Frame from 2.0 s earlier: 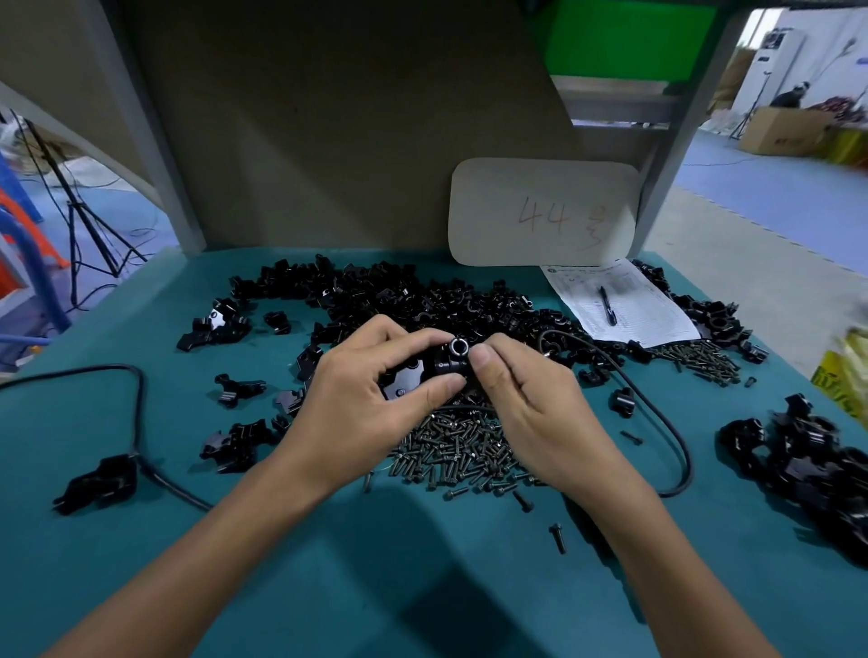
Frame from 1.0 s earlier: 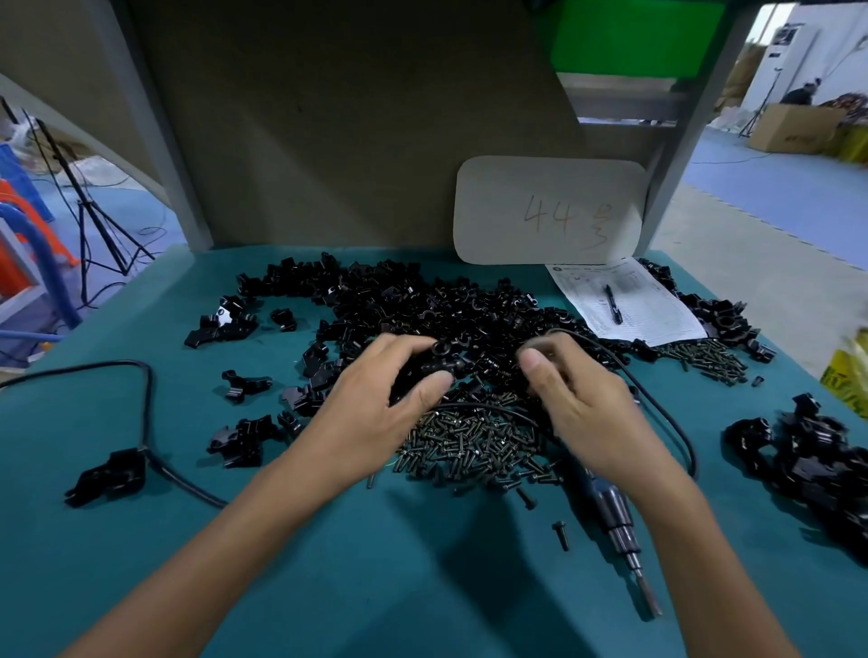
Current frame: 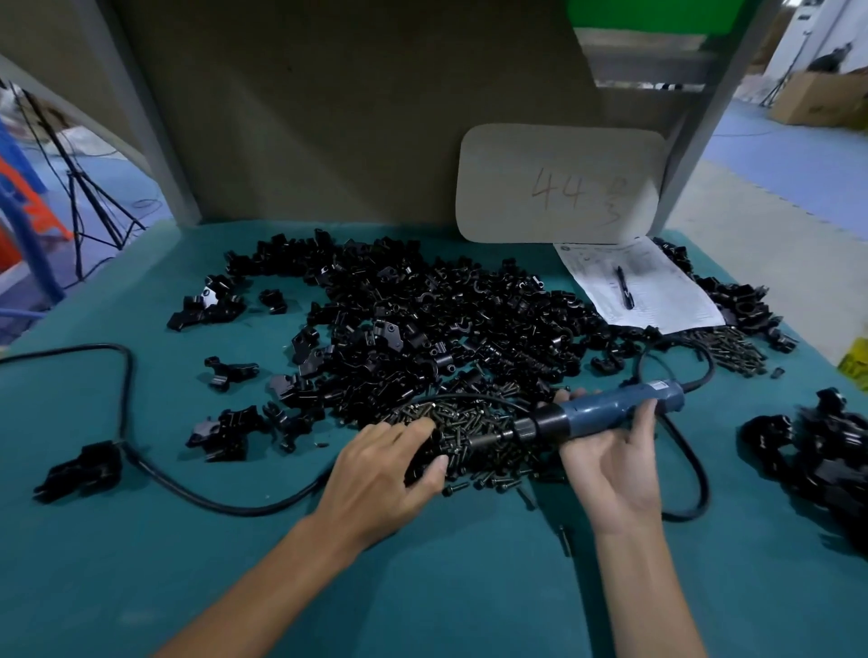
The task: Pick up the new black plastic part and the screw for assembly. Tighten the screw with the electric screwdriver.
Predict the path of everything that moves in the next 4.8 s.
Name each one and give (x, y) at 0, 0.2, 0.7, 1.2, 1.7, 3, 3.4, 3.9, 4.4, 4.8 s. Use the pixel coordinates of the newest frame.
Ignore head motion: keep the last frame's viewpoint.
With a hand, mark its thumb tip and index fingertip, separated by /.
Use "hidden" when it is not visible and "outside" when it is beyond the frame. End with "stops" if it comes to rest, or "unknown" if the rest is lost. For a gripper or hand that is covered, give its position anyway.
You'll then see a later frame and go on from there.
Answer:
blue electric screwdriver: (576, 417) (572, 416) (561, 417) (568, 427) (566, 426) (564, 420) (598, 397) (599, 423) (548, 388) (548, 388)
black plastic clamp assembly: (423, 454) (422, 459) (417, 465) (417, 472) (415, 468) (412, 463) (403, 449) (410, 407) (418, 398) (401, 382)
left hand: (440, 457)/(429, 429) (441, 458)/(430, 431) (437, 458)/(426, 444) (440, 471)/(427, 450) (435, 465)/(429, 445) (426, 455)/(417, 447) (421, 441)/(415, 433) (408, 390)/(426, 382) (459, 434)/(423, 374) (433, 383)/(425, 361)
right hand: (643, 392)/(597, 376) (631, 391)/(586, 380) (625, 389)/(578, 384) (610, 397)/(571, 394) (604, 399)/(566, 394) (607, 396)/(556, 391) (658, 370)/(600, 365) (572, 426)/(610, 391) (449, 383)/(429, 379) (450, 390)/(431, 360)

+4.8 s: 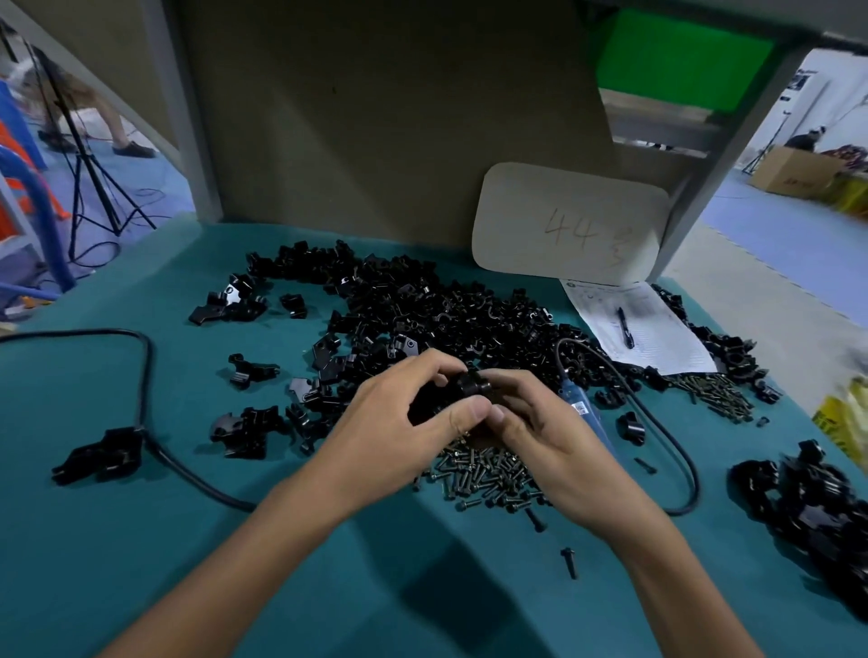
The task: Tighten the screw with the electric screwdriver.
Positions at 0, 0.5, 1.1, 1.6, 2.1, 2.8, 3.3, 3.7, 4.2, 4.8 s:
blue electric screwdriver: (585, 414) (585, 414) (585, 414) (585, 414) (585, 414) (585, 414) (585, 414) (597, 460) (620, 441) (593, 428)
black plastic clamp assembly: (448, 396) (455, 386) (437, 389) (450, 388) (458, 396) (468, 402) (477, 416) (444, 459) (443, 479) (442, 475)
left hand: (486, 400)/(472, 379) (496, 391)/(488, 362) (478, 391)/(474, 370) (484, 400)/(481, 366) (489, 408)/(487, 373) (497, 411)/(493, 367) (500, 429)/(493, 396) (462, 463)/(439, 460) (457, 484)/(436, 474) (453, 480)/(431, 473)
right hand: (490, 408)/(472, 378) (499, 404)/(484, 381) (455, 505)/(459, 496) (526, 391)/(512, 372) (525, 384)/(507, 364) (509, 381)/(517, 425) (507, 404)/(525, 440) (572, 470)/(609, 454) (665, 383)/(637, 407) (625, 379)/(607, 402)

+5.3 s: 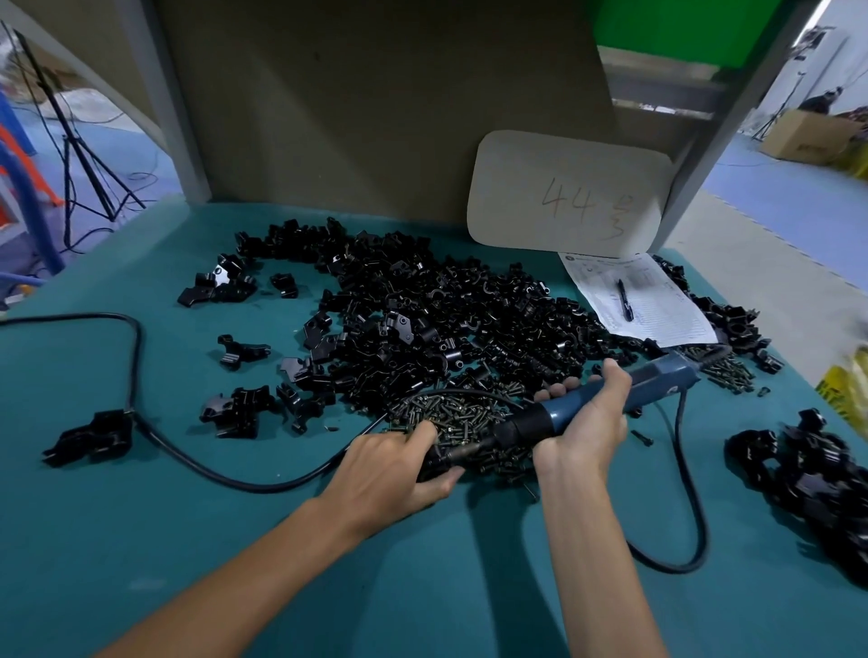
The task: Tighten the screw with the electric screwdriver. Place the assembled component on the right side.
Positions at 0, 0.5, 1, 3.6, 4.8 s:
blue electric screwdriver: (580, 406) (573, 411) (566, 412) (600, 537) (600, 537)
black plastic clamp assembly: (434, 463) (431, 464) (431, 464) outside hidden
black plastic clamp body: hidden hidden hidden (314, 363) (396, 337)
left hand: (459, 469)/(425, 452) (454, 465)/(422, 451) (453, 464)/(423, 447) (332, 352)/(308, 354) (408, 350)/(408, 328)
right hand: (594, 357)/(587, 377) (596, 360)/(589, 377) (591, 359)/(583, 376) outside (546, 391)/(534, 361)

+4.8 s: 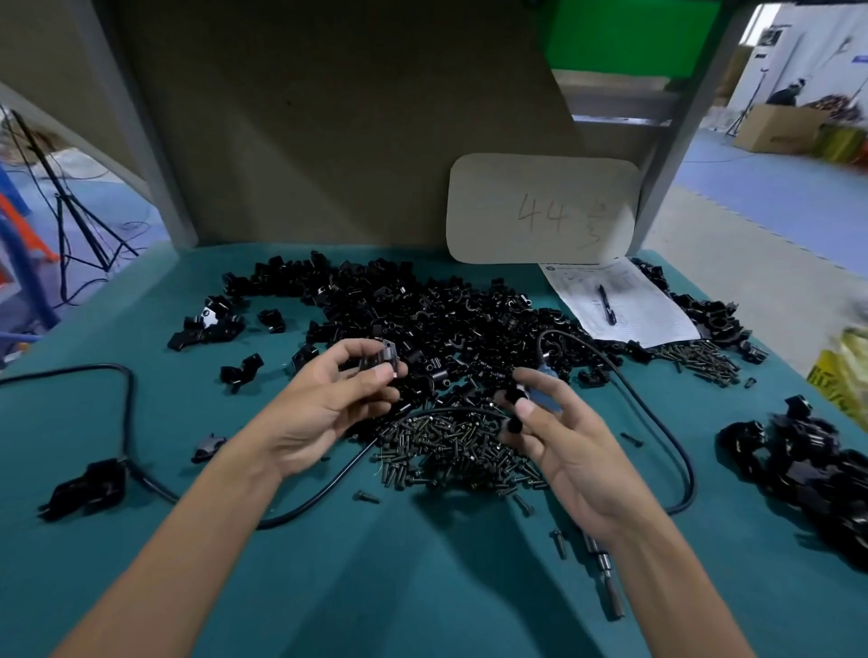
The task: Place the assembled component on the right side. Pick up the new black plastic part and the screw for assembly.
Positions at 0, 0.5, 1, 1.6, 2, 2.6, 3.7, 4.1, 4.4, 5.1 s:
black plastic clamp body: (374, 364) (396, 383) (425, 383) (434, 373) (430, 374) (440, 380) (426, 375) (426, 376) (425, 379) (440, 387)
small black plastic clamp piece: (515, 406) (464, 387) (455, 371) (464, 359) (460, 361) (467, 366) (454, 359) (453, 360) (456, 367) (471, 373)
left hand: (385, 375)/(386, 354) (410, 376)/(406, 368) (462, 395)/(458, 365) (464, 385)/(462, 344) (469, 388)/(462, 339) (470, 390)/(470, 352) (455, 386)/(454, 343) (460, 389)/(453, 345) (458, 395)/(456, 351) (471, 405)/(471, 356)
right hand: (521, 403)/(509, 374) (466, 388)/(475, 336) (464, 396)/(457, 364) (478, 387)/(469, 355) (473, 391)/(464, 360) (480, 395)/(472, 364) (496, 377)/(488, 362) (490, 373)/(478, 361) (487, 376)/(475, 361) (487, 376)/(502, 419)

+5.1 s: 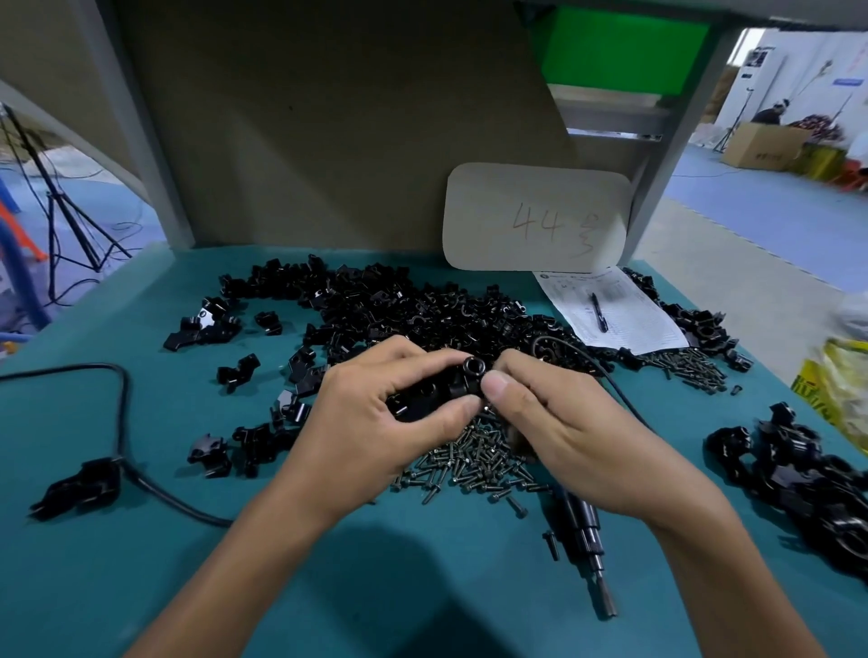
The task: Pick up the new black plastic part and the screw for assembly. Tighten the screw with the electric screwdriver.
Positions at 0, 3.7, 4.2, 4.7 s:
blue electric screwdriver: (575, 509) hidden hidden (689, 366)
black plastic clamp body: (441, 387) (431, 425) (426, 431) (476, 513)
small black plastic clamp piece: (471, 373) (459, 417) hidden hidden
left hand: (471, 404)/(471, 357) (473, 446)/(463, 400) (474, 438)/(472, 422) (574, 643)/(557, 588)

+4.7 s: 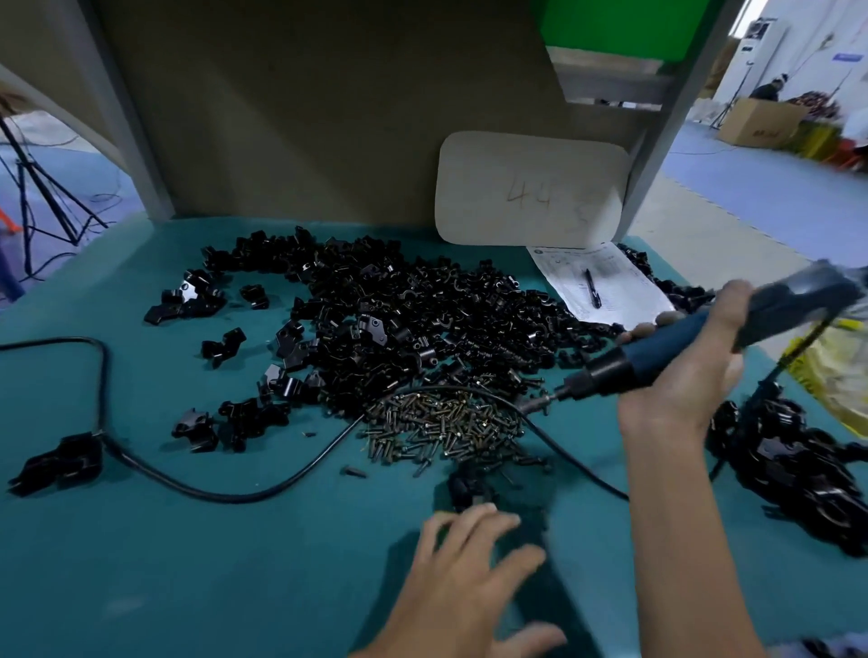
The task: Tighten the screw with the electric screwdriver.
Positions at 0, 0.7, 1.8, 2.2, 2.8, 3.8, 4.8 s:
blue electric screwdriver: (685, 339) (584, 431) (605, 457) stops
black plastic clamp body: (468, 486) (454, 429) (426, 397) (432, 418) (373, 434) (408, 350) (492, 292)
left hand: (564, 610)/(547, 558) (472, 442)/(478, 423) (443, 387)/(448, 363) (452, 405)/(459, 385) (366, 394)/(370, 408) (449, 360)/(432, 313) (519, 300)/(490, 274)
right hand: (732, 284)/(706, 309) (551, 431)/(591, 401) (448, 439)/(455, 394) (457, 424)/(437, 413) (439, 458)/(437, 443) (475, 348)/(469, 333) (543, 284)/(537, 297)

